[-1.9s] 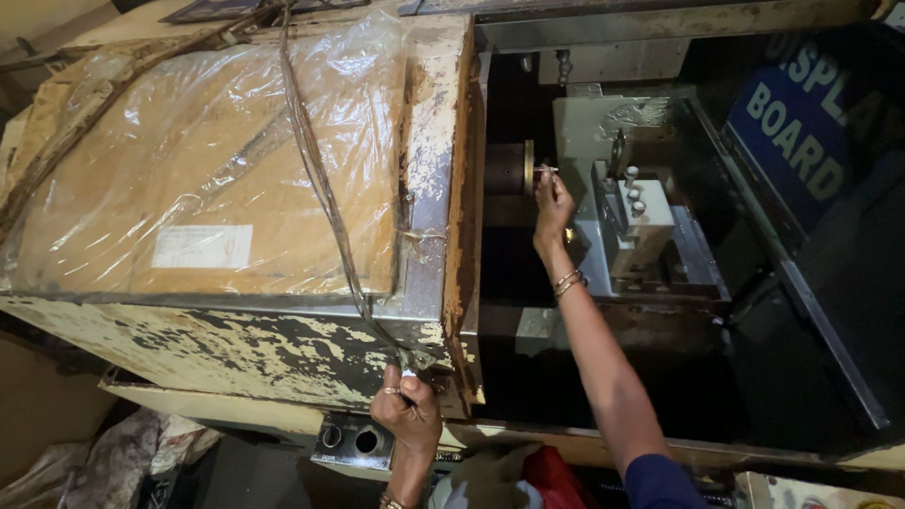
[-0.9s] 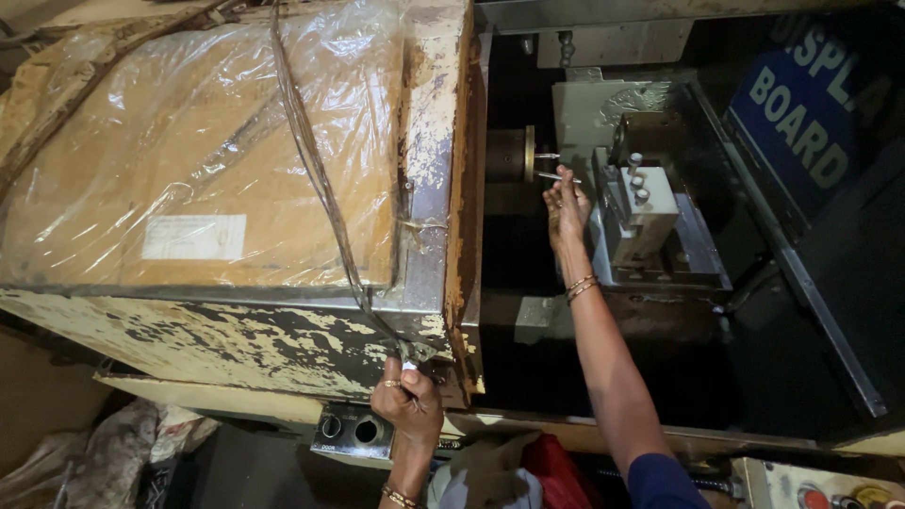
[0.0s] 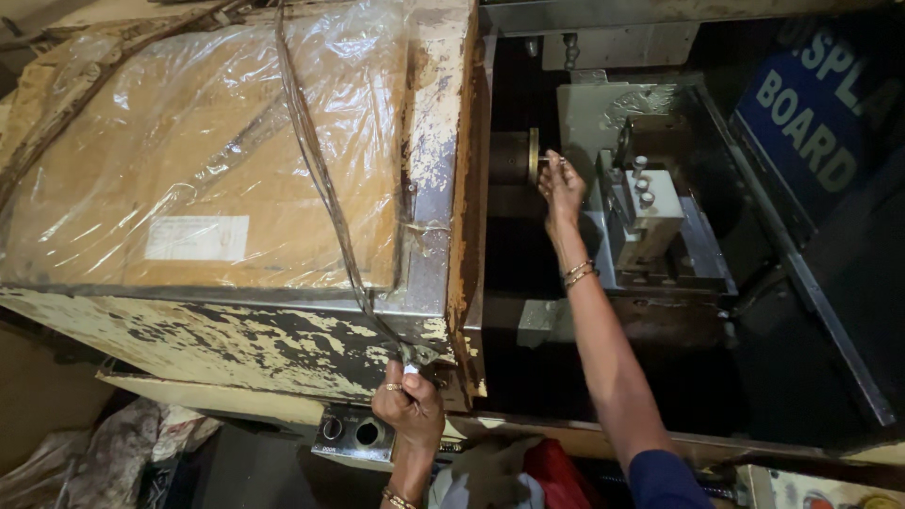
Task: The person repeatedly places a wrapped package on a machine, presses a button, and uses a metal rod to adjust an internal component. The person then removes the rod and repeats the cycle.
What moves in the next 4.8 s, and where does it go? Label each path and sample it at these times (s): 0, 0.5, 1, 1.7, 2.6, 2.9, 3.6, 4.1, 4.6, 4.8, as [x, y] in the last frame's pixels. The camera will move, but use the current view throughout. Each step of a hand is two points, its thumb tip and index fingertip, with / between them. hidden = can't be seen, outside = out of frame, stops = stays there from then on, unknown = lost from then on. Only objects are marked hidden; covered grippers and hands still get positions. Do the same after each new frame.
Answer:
sliding machine door with plastic-wrapped cardboard cover: [236, 204] [236, 204] [236, 204] [236, 204] [236, 204] [236, 204] [236, 204] [236, 204] [330, 203] [342, 210]
small metal rod: [550, 158] [553, 156] [570, 178] [555, 161] [561, 158] [563, 157] [555, 170] [552, 178] [696, 381] [782, 448]
small metal rod: [558, 173] [556, 168] [554, 163] hidden hidden hidden [534, 172] [544, 166] stops
left hand: [406, 374]/[414, 388] [408, 377]/[415, 397] [404, 378]/[412, 397] [404, 378]/[412, 389] [438, 384]/[414, 366] [338, 410]/[326, 413] [334, 416]/[327, 433] [370, 430]/[367, 422] [384, 368]/[384, 362] [384, 359]/[388, 357]
right hand: [554, 158]/[548, 161] [574, 153]/[568, 149] [587, 167]/[572, 165] [565, 150]/[550, 153] [551, 142]/[551, 157] [553, 144]/[554, 155] [544, 170]/[546, 157] [540, 182]/[548, 162] [676, 387]/[683, 376] [760, 466]/[786, 459]

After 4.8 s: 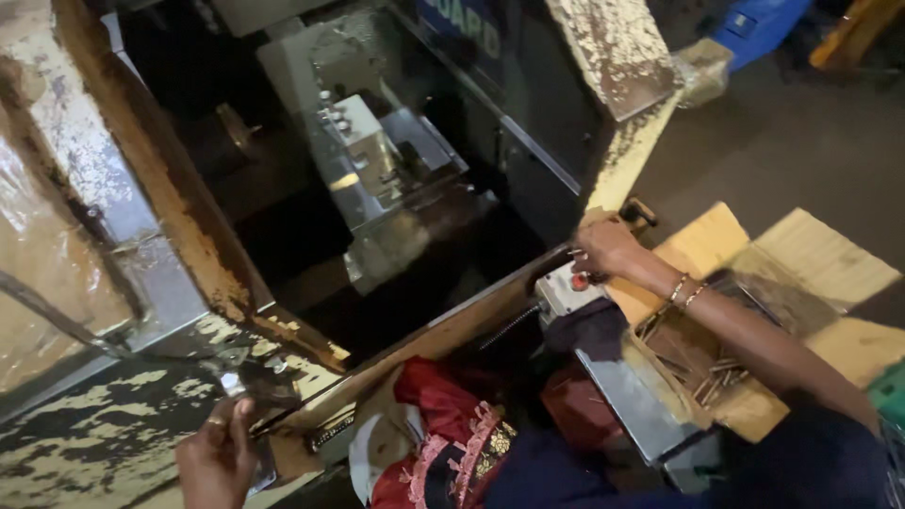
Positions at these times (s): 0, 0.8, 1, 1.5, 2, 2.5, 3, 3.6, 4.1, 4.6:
sliding machine door with plastic-wrapped cardboard cover: [64, 290] outside outside [22, 276] [29, 291] [29, 291] outside outside stops
small metal rod: [577, 253] [604, 362] hidden hidden hidden hidden hidden hidden hidden hidden
small metal rod: hidden hidden hidden hidden hidden [649, 379] [635, 387] [215, 311] outside outside
left hand: [244, 404]/[249, 398] [342, 359]/[337, 371] [347, 350]/[344, 360] [362, 391]/[348, 400] [310, 468]/[298, 437] [324, 404]/[336, 399] [377, 347]/[370, 364] [151, 432]/[136, 408] outside outside
right hand: [573, 274]/[584, 259] [579, 371]/[594, 359] [757, 484]/[787, 468] [584, 423]/[567, 401] [596, 410]/[587, 395] [668, 399]/[659, 381] [630, 391]/[630, 383] [187, 329]/[194, 317] outside outside

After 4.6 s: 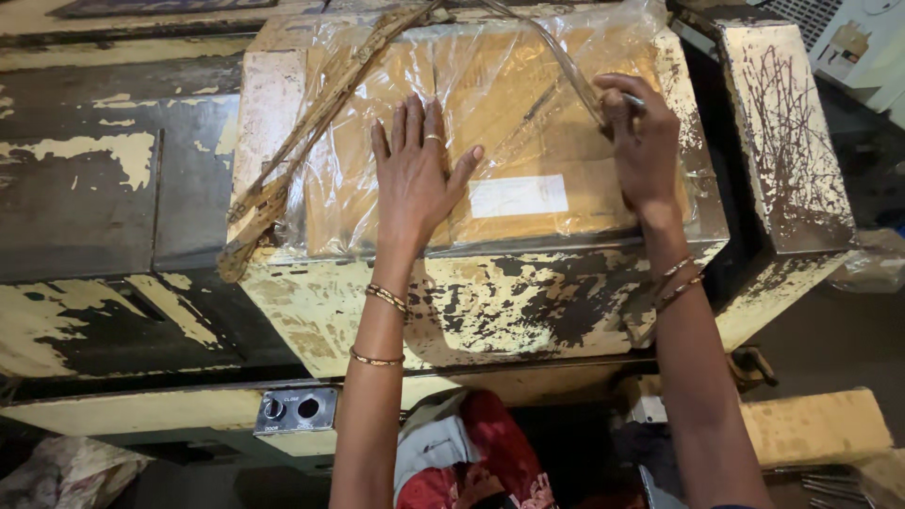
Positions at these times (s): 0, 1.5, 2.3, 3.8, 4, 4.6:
right hand: [602, 94]/[596, 80] [625, 90]/[610, 78] stops

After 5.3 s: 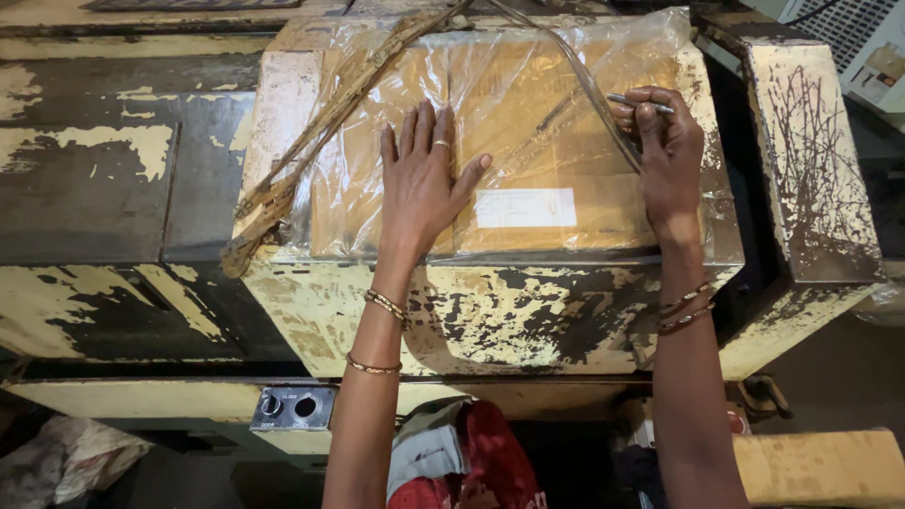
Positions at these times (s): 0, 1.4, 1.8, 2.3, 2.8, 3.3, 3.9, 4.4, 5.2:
sliding machine door with plastic-wrapped cardboard cover: [506, 187] [506, 187] [522, 207] [383, 186] [362, 148] [422, 147] stops
small metal rod: [641, 103] [788, 167] [758, 261] [814, 257] [571, 197] [555, 178] [540, 159] [536, 155] hidden
left hand: [486, 156]/[440, 108] [621, 334]/[610, 319] [709, 344]/[699, 350] [554, 324]/[557, 338] [454, 305]/[445, 312] [471, 320]/[468, 334] [466, 320]/[465, 339] [467, 322]/[465, 341] [490, 313]/[484, 327]
right hand: [641, 104]/[627, 96] [796, 172]/[774, 161] [761, 252]/[743, 244] [749, 236]/[725, 237] [543, 192]/[534, 188] [526, 157]/[518, 158] [550, 164]/[532, 162] [539, 153]/[525, 156] [515, 170]/[513, 173]

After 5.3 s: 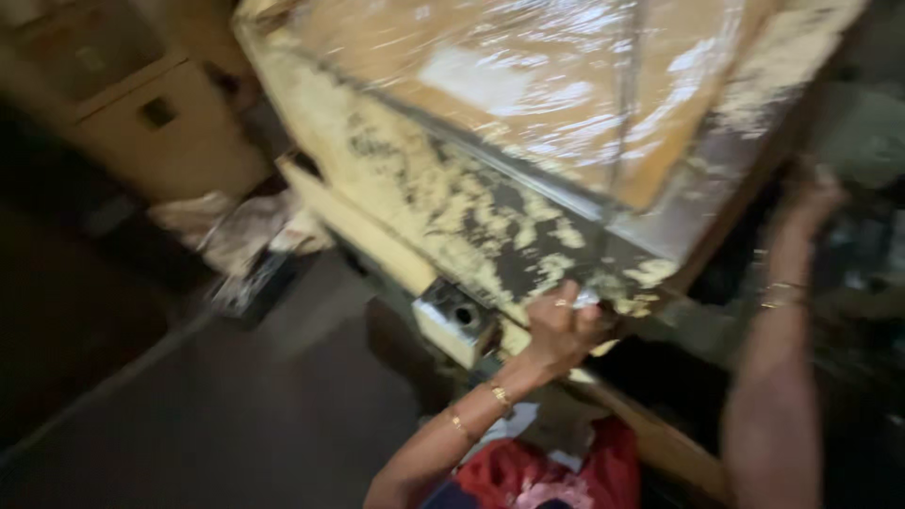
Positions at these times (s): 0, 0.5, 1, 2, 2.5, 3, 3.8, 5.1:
sliding machine door with plastic-wrapped cardboard cover: [519, 73] [519, 73] [519, 73] [519, 73] [529, 96] [533, 108] [535, 91] [519, 76]
small metal rod: hidden hidden [776, 166] [779, 170] [773, 363] outside outside hidden
black rotary selector knob: [443, 296] [428, 302] [421, 305] [419, 297] [398, 277] [381, 260] stops
left hand: [588, 308]/[573, 312] [426, 298]/[428, 291] [424, 313]/[419, 322] [430, 297]/[432, 292] [520, 304]/[510, 308] [532, 308]/[517, 314] [627, 358]/[616, 359] [497, 39]/outside
right hand: [747, 157]/[740, 161] [795, 157]/[783, 152] [761, 168]/[774, 149] [762, 174]/[779, 151] [755, 375]/[783, 369] outside outside [553, 28]/outside

